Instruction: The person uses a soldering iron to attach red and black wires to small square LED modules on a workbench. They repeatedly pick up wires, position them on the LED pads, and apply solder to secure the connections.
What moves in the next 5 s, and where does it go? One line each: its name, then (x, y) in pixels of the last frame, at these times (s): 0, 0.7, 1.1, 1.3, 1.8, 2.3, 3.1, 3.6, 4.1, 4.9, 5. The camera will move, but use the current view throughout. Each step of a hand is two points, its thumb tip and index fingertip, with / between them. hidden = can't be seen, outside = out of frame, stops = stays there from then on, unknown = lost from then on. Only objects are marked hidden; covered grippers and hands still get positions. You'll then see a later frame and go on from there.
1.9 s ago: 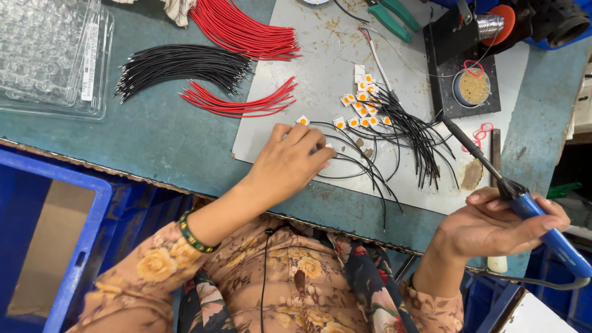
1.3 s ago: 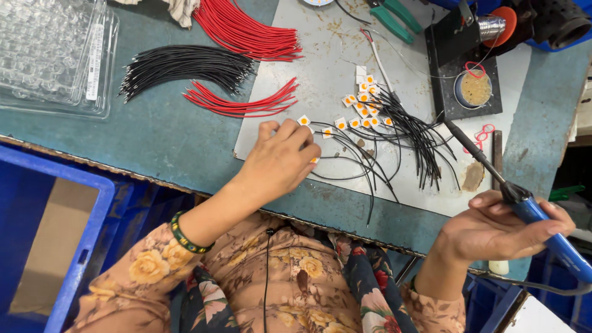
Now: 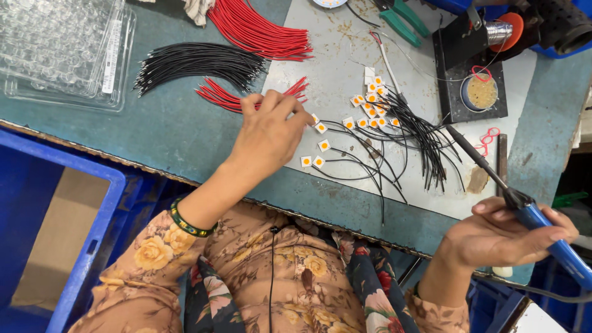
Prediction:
blue soldering iron: (525, 209) (481, 194) (472, 193) (468, 191) (473, 194) (457, 191) (452, 194) (445, 190) (449, 191) (434, 199) (414, 207)
square LED module with black wire: (306, 161) (306, 161) (306, 161) (306, 161) (306, 161) (306, 161) (306, 168) (309, 175) stops
left hand: (299, 132)/(311, 126) (318, 164)/(320, 156) (319, 163)/(317, 153) (319, 157)/(319, 150) (316, 158)/(315, 140) (288, 114)/(285, 103) (299, 171)/(299, 161) (297, 182)/(297, 155) (282, 181)/(286, 166) (295, 174)/(292, 167) (295, 173)/(293, 167)
right hand: (564, 241)/(535, 214) (517, 217)/(492, 198) (510, 214)/(486, 197) (508, 212)/(483, 194) (510, 214)/(485, 197) (494, 210)/(479, 193) (485, 211)/(470, 195) (482, 211)/(468, 195) (485, 210)/(470, 195) (464, 213)/(461, 196) (439, 219)/(442, 201)

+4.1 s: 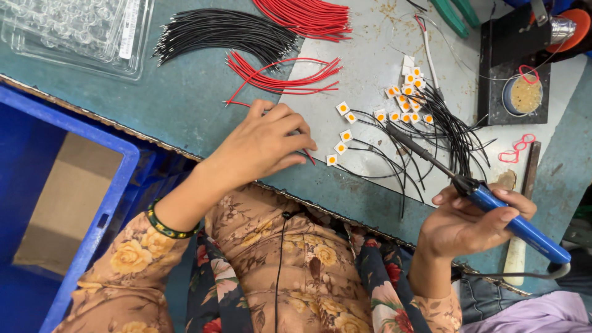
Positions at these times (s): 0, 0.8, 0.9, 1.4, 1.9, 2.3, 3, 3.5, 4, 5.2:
blue soldering iron: (478, 192) (466, 200) (443, 206) (403, 211) (400, 211) (398, 210) (406, 207) (400, 207) (401, 208) (395, 205)
red wire: (272, 116) (255, 130) stops
left hand: (302, 163)/(308, 148) (318, 157)/(315, 150) (318, 157)/(316, 150) (319, 155)/(318, 148) stops
right hand: (517, 217)/(498, 199) (501, 220)/(494, 200) (473, 223)/(473, 203) (411, 227)/(425, 207) (408, 225)/(424, 207) (406, 223)/(423, 207) (416, 221)/(433, 204) (409, 219)/(424, 204) (410, 219)/(425, 204) (405, 215)/(419, 200)

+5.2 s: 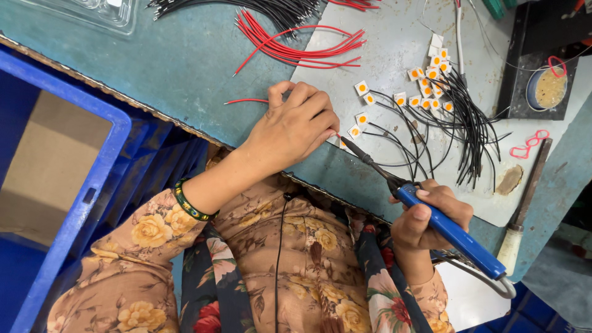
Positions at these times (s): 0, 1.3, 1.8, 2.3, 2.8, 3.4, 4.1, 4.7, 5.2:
blue soldering iron: (411, 196) (397, 196) (415, 195) (405, 194) (425, 192) (412, 192) (410, 192) (396, 189) (409, 186)
right hand: (423, 209)/(435, 193) (398, 198)/(415, 190) (420, 203)/(438, 188) (406, 196)/(422, 185) (441, 201)/(455, 188) (418, 199)/(434, 185) (416, 199)/(434, 185) (392, 188)/(415, 181) (410, 184)/(427, 179)

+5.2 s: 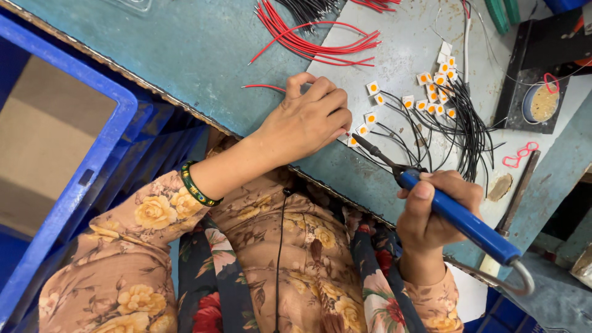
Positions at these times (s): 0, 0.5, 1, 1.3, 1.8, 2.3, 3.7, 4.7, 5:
blue soldering iron: (420, 187) (417, 186) (424, 187) (416, 186) (478, 201) (481, 202) (563, 221) (542, 217) (531, 211)
red wire: (284, 91) (286, 90) (286, 90) (286, 91) (286, 90) (285, 95) hidden outside outside
red wire: (296, 28) (296, 28) (296, 28) (296, 28) (296, 28) (296, 28) (296, 28) (296, 28) (332, 5)
left hand: (343, 133)/(341, 126) (343, 132)/(341, 125) (344, 132)/(341, 124) (343, 131)/(341, 124) (342, 132)/(341, 124) (346, 133)/(347, 124) outside (341, 19)/(345, 4) (356, 2)/outside
right hand: (423, 184)/(437, 181) (422, 183)/(436, 179) (425, 183)/(438, 179) (417, 183)/(432, 180) (502, 216)/(511, 202) (499, 222)/(511, 206) outside/(586, 234) (582, 241)/(566, 227) (568, 237)/(553, 222)

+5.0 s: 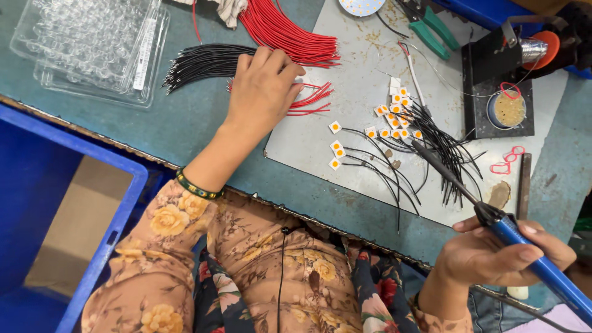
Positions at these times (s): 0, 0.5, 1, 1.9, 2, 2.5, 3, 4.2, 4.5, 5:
blue soldering iron: (502, 227) (501, 226) (444, 219) (437, 214) (425, 213) (406, 212) (401, 207) (393, 206) (402, 208) (400, 208)
red wire: (301, 84) (281, 135) (267, 147) (274, 158) (276, 158) stops
left hand: (300, 87)/(300, 75) (304, 152)/(310, 147) (309, 169)/(307, 162) (317, 173)/(317, 168) stops
right hand: (536, 248)/(532, 235) (534, 245)/(527, 229) (465, 232)/(470, 214) (455, 228)/(460, 211) (440, 226)/(448, 209) (414, 221)/(425, 205) (408, 215)/(419, 199) (395, 215)/(412, 199) (404, 214)/(420, 199) (401, 215)/(416, 200)

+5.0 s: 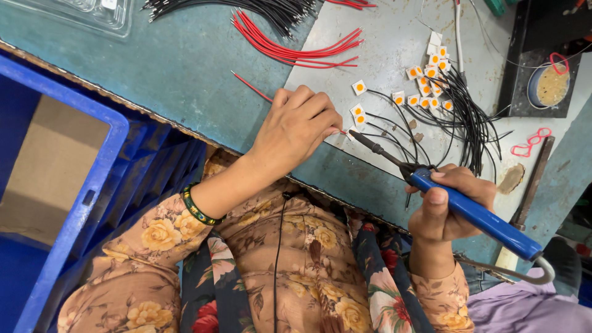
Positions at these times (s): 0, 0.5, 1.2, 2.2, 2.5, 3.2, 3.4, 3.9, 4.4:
blue soldering iron: (433, 185) (427, 183) (417, 186) (420, 186) (420, 184) (422, 185) (411, 185) (476, 193) (494, 199)
right hand: (437, 194)/(451, 177) (430, 192)/(445, 176) (416, 192)/(433, 179) (420, 193)/(437, 179) (421, 191)/(438, 177) (419, 191)/(438, 178) (408, 189)/(425, 181) (500, 207)/(514, 190) (523, 213)/(531, 199)

